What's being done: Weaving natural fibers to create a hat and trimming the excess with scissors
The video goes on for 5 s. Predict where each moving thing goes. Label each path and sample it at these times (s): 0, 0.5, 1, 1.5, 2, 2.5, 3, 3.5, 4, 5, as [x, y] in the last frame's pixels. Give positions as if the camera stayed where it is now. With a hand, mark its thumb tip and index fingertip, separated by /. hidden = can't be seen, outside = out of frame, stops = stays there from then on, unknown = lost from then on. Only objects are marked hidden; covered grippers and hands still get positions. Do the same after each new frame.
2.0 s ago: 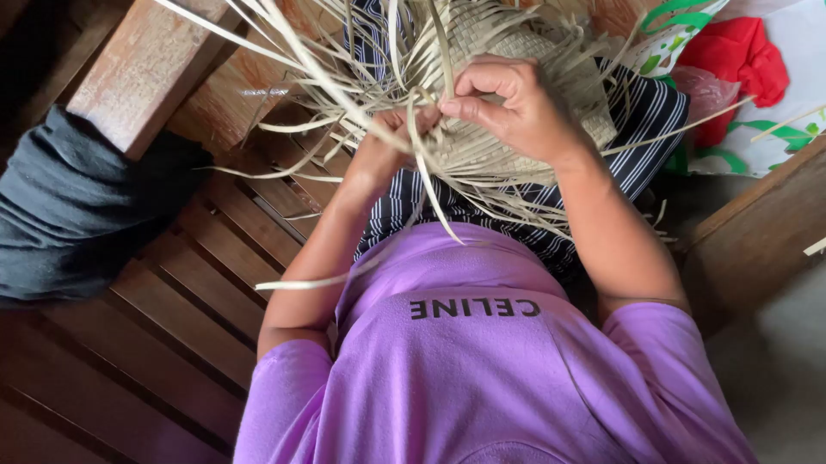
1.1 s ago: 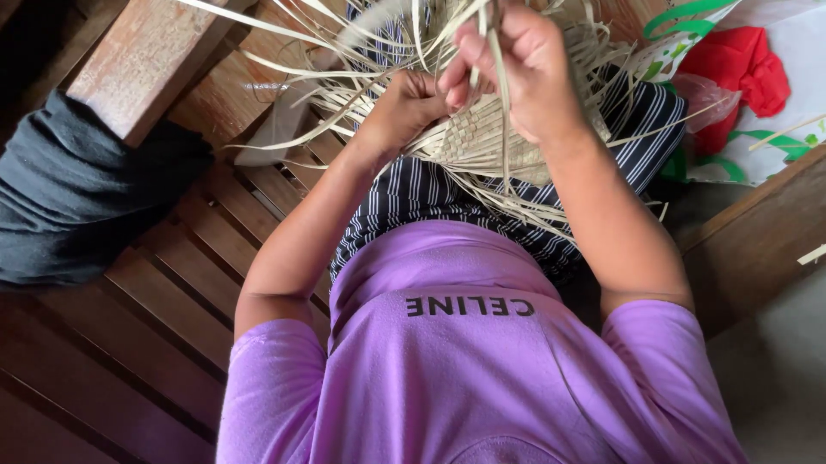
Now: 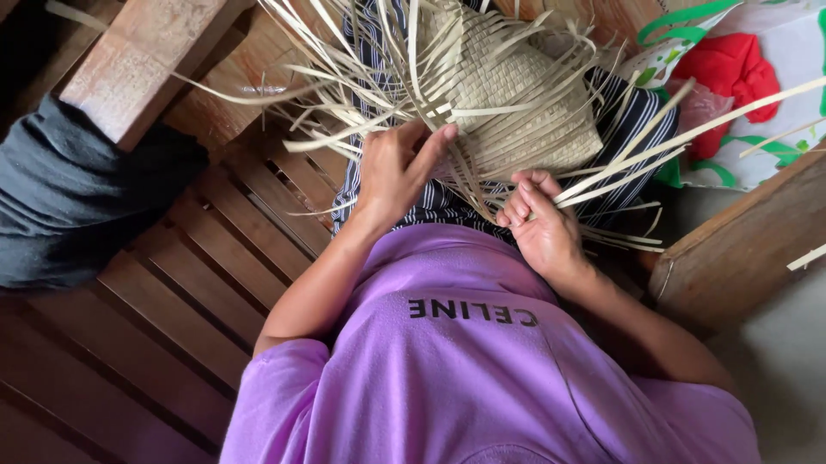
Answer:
partly woven straw hat: [503, 98] [505, 96] [491, 90] [490, 95] [498, 102] [497, 91] [496, 93] [493, 93] [489, 101] [485, 100]
left hand: [455, 133]/[432, 164] [460, 133]/[433, 175] [450, 144]/[428, 146] [433, 147]/[447, 134] [450, 93]/[430, 135] [349, 151]/[350, 168] [439, 135]/[417, 140] [426, 140]/[419, 137] [429, 144]/[420, 151] [417, 164]/[416, 179]
right hand: [524, 185]/[515, 177] [556, 276]/[578, 245] [439, 136]/[437, 143] [447, 130]/[444, 134] [393, 180]/[388, 183] [482, 98]/[480, 90] [460, 133]/[457, 127] [440, 129]/[429, 132] [441, 104]/[440, 114] [422, 207]/[431, 197]

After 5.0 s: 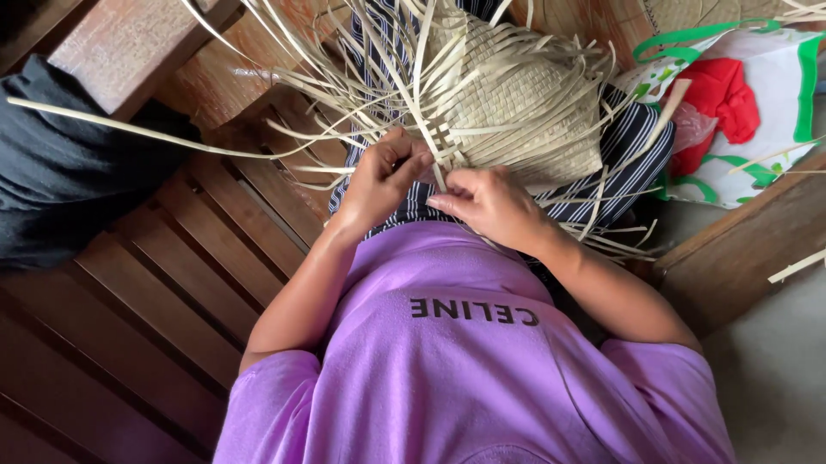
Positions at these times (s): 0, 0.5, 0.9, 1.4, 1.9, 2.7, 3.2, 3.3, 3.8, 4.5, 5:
left hand: [436, 159]/[432, 174] [441, 165]/[440, 158] [433, 156]/[432, 163] [441, 165]/[433, 163] [418, 147]/[416, 156] [414, 144]/[415, 159] [420, 161]/[423, 167] [422, 162]/[425, 166] [434, 171]/[430, 171] [421, 145]/[419, 155] [428, 148]/[429, 155]
right hand: [437, 204]/[445, 194] [452, 173]/[445, 180] [447, 118]/[464, 138] [438, 128]/[445, 97] [439, 133]/[453, 123] [451, 164]/[442, 177] [449, 178]/[440, 180] [452, 167]/[441, 171] [446, 158]/[442, 154] [481, 94]/[493, 101] [443, 146]/[439, 148]

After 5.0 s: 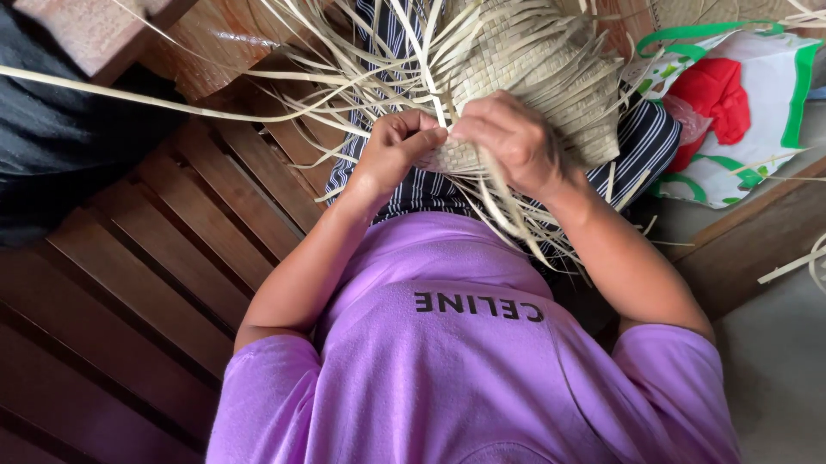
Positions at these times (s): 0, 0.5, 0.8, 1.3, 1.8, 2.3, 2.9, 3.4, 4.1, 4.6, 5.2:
left hand: [447, 133]/[446, 140] [453, 130]/[443, 143] [451, 130]/[442, 147] [448, 129]/[449, 141] [446, 133]/[451, 140] [461, 141]/[459, 145] [455, 132]/[443, 156] [465, 136]/[441, 156] [448, 139]/[447, 146] [464, 144]/[456, 161] [460, 140]/[438, 162]
right hand: [461, 131]/[457, 133] [450, 127]/[461, 117] [443, 115]/[453, 111] [447, 152]/[454, 159] [458, 145]/[452, 149] [456, 124]/[455, 121] [448, 105]/[465, 100] [442, 109]/[451, 102] [455, 175]/[458, 182] [478, 156]/[476, 162] [438, 114]/[441, 112]

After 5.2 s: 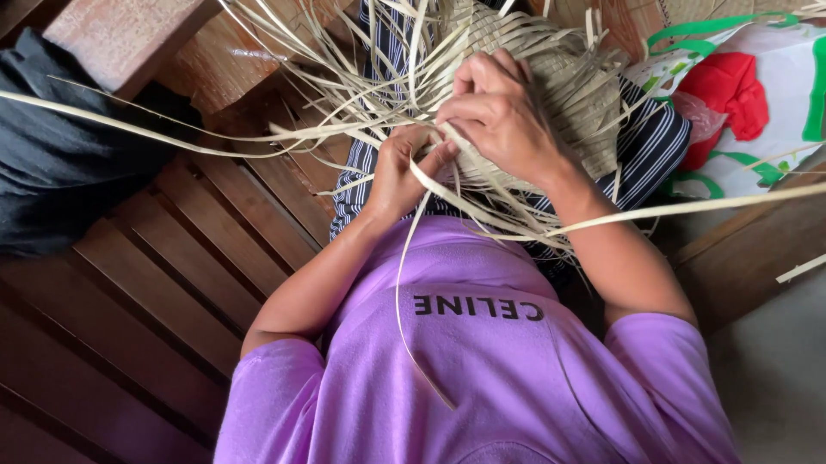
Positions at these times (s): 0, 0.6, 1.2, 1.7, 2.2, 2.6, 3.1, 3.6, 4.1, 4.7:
partly woven straw hat: [524, 95] [518, 98] [519, 100] [521, 100] [533, 96] [537, 100] [544, 94] [552, 88] [537, 90] [530, 89]
left hand: [457, 143]/[437, 165] [454, 147]/[426, 185] [455, 151]/[439, 151] [460, 140]/[440, 127] [464, 116]/[455, 112] [447, 45]/[433, 105] unknown
right hand: [436, 119]/[439, 117] [456, 105]/[463, 97] [453, 138]/[449, 140] [458, 131]/[460, 122] [467, 129]/[469, 134] [427, 170]/[424, 174] [431, 176]/[429, 128] [482, 130]/[482, 120] [468, 157]/[468, 157] [472, 156]/[465, 157]

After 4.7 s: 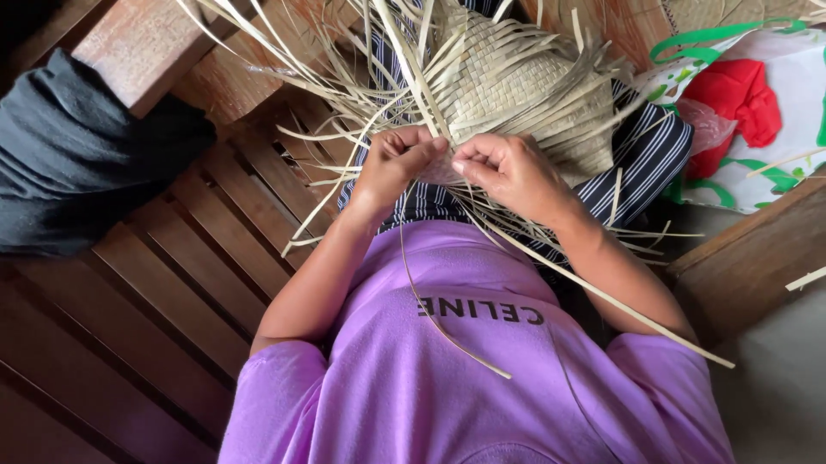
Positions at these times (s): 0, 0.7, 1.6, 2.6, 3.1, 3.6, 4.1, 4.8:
partly woven straw hat: [516, 98] [500, 112] [505, 118] [508, 109] [506, 103] stops
left hand: [448, 144]/[445, 159] [430, 158]/[431, 177] [433, 155]/[437, 170] [447, 145]/[445, 160] [447, 140]/[437, 158] [450, 154]/[450, 163] [446, 169]/[446, 161] [435, 155]/[431, 169]
right hand: [463, 163]/[456, 164] [519, 88]/[536, 44] [410, 118]/[446, 111] [436, 108]/[453, 112] [481, 215]/[473, 217] [444, 189]/[449, 186] [473, 161]/[457, 162] [457, 139]/[474, 136]

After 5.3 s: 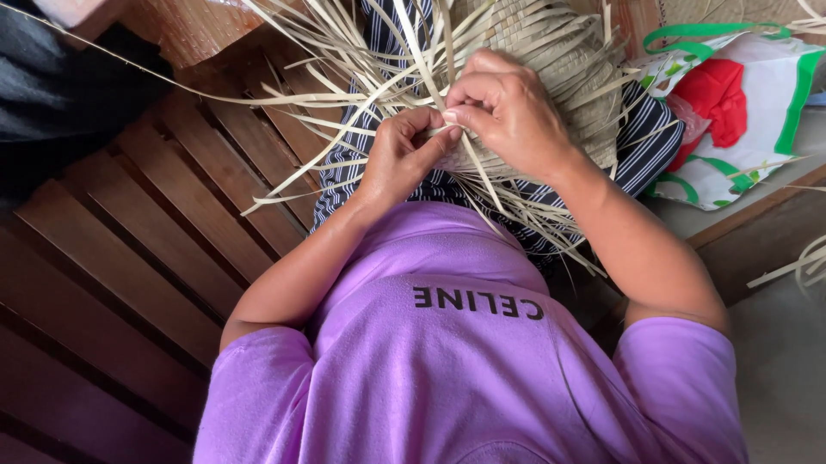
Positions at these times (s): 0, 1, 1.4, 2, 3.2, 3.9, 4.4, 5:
partly woven straw hat: [527, 88] [529, 88] [529, 90] [536, 88] [537, 82] [550, 89] [541, 87] [550, 84]
left hand: [459, 128]/[442, 150] [457, 126]/[441, 147] [450, 129]/[434, 148] [456, 124]/[456, 137] [464, 120]/[460, 132] [481, 122]/[465, 126] [469, 125]/[461, 118] [474, 122]/[493, 82]
right hand: [443, 111]/[454, 114] [465, 111]/[461, 110] [452, 125]/[455, 121] [461, 95]/[454, 92] [459, 152]/[463, 149] [476, 144]/[488, 130] [619, 46]/outside [483, 125]/[484, 120]

